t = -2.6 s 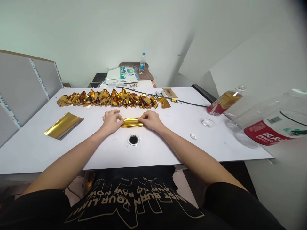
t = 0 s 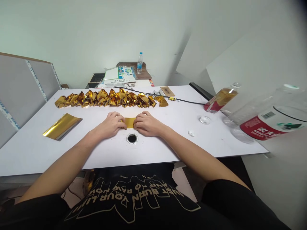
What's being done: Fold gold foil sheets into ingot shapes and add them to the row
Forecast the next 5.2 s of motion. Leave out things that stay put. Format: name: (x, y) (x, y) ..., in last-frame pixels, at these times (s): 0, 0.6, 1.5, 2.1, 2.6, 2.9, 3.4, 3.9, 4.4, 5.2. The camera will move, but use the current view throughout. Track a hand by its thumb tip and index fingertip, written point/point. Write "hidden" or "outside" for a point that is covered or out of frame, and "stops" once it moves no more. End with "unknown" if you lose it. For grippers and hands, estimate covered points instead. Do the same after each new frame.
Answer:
left hand: (123, 125)/(126, 130) (117, 125)/(122, 131) (124, 130)/(125, 125) (124, 126)/(124, 127) (126, 123)/(127, 122) (128, 127)/(131, 127) (127, 128)/(131, 126) (127, 127)/(132, 125) (127, 127)/(132, 125) (128, 128)/(131, 128)
right hand: (136, 128)/(135, 131) (140, 129)/(139, 132) (134, 129)/(133, 126) (135, 124)/(134, 125) (135, 125)/(132, 122) (135, 124)/(131, 123) (135, 126)/(129, 125) stops

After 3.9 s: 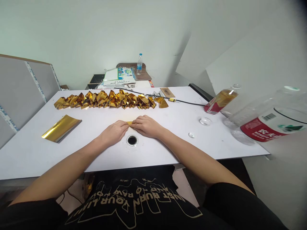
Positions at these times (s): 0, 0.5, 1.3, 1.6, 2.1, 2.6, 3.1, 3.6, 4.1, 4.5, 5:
left hand: (127, 129)/(132, 127) (127, 129)/(132, 127) (128, 130)/(131, 130) (129, 130)/(130, 130) (124, 127)/(126, 130) (118, 128)/(122, 129) (123, 127)/(127, 125) (121, 124)/(119, 126) (120, 121)/(124, 121) (124, 125)/(128, 123) (124, 125)/(126, 126)
right hand: (133, 129)/(129, 127) (134, 129)/(129, 127) (131, 129)/(131, 128) (131, 130)/(132, 129) (132, 128)/(131, 128) (138, 127)/(136, 129) (140, 127)/(137, 128) (141, 124)/(141, 123) (139, 122)/(134, 122) (140, 124)/(135, 124) (137, 127)/(134, 126)

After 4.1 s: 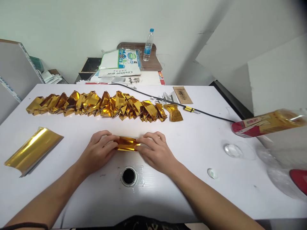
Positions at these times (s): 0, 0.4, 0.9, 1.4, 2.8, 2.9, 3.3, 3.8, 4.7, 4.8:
left hand: (114, 145)/(119, 147) (119, 151)/(125, 148) (119, 151)/(121, 151) (121, 156)/(123, 155) (118, 147)/(117, 149) (118, 146)/(117, 148) (118, 146)/(117, 149) (118, 146)/(118, 147) (106, 153)/(117, 152) (107, 155)/(118, 154)
right hand: (140, 149)/(133, 148) (141, 149)/(134, 148) (136, 155)/(133, 152) (139, 154)/(138, 152) (137, 148)/(139, 150) (138, 147)/(139, 150) (138, 147)/(139, 150) (138, 146)/(134, 146) (149, 156)/(138, 157) (148, 156)/(138, 157)

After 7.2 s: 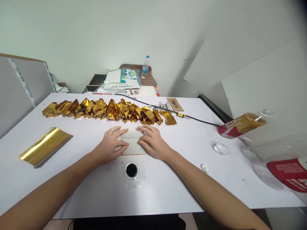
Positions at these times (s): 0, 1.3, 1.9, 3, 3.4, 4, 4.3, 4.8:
left hand: (124, 147)/(128, 147) (124, 147)/(129, 144) (123, 147)/(127, 146) (128, 148)/(132, 145) (131, 146)/(133, 146) (131, 148)/(131, 149) (129, 148)/(129, 150) (127, 146)/(126, 149)
right hand: (140, 142)/(140, 144) (136, 151)/(129, 142) (140, 146)/(135, 135) (133, 153)/(132, 143) (136, 145)/(133, 143) (135, 149)/(133, 150) (135, 151)/(135, 149) (137, 149)/(136, 150)

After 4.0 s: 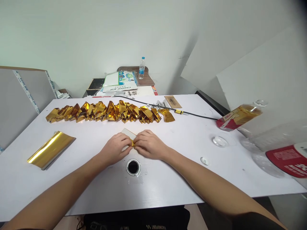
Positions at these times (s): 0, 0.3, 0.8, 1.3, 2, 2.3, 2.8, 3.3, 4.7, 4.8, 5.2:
left hand: (132, 146)/(132, 147) (130, 146)/(130, 148) (128, 144)/(127, 147) (129, 145)/(127, 147) (128, 145)/(127, 148) (128, 145)/(127, 147) (129, 144)/(127, 148) (129, 144)/(125, 149) (122, 148)/(135, 148) (122, 148)/(135, 149) (130, 151)/(137, 145)
right hand: (135, 147)/(134, 148) (136, 148)/(135, 147) (138, 147)/(137, 148) (136, 149)/(131, 145) (135, 152)/(131, 147) (135, 153)/(132, 147) (136, 153)/(133, 148) (139, 155)/(135, 148) (145, 150)/(139, 149) (144, 150)/(140, 148) (138, 149)/(139, 140)

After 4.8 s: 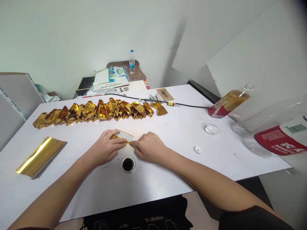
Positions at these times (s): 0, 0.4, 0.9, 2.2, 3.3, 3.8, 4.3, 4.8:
gold foil sheet: (124, 138) (126, 138) (126, 137) (127, 137) (126, 141) (126, 147) (128, 151) (127, 150)
left hand: (115, 148)/(129, 147) (124, 150)/(131, 143) (127, 154)/(132, 146) (113, 141)/(122, 137) (121, 135)/(119, 140) (124, 140)/(122, 142) (127, 141)/(124, 145) (126, 140)/(124, 141)
right hand: (138, 147)/(134, 146) (132, 147)/(132, 137) (132, 147)/(130, 143) (133, 137)/(131, 137) (130, 134)/(129, 134) (130, 138)/(131, 137) (126, 143)/(129, 140) (129, 137)/(127, 137)

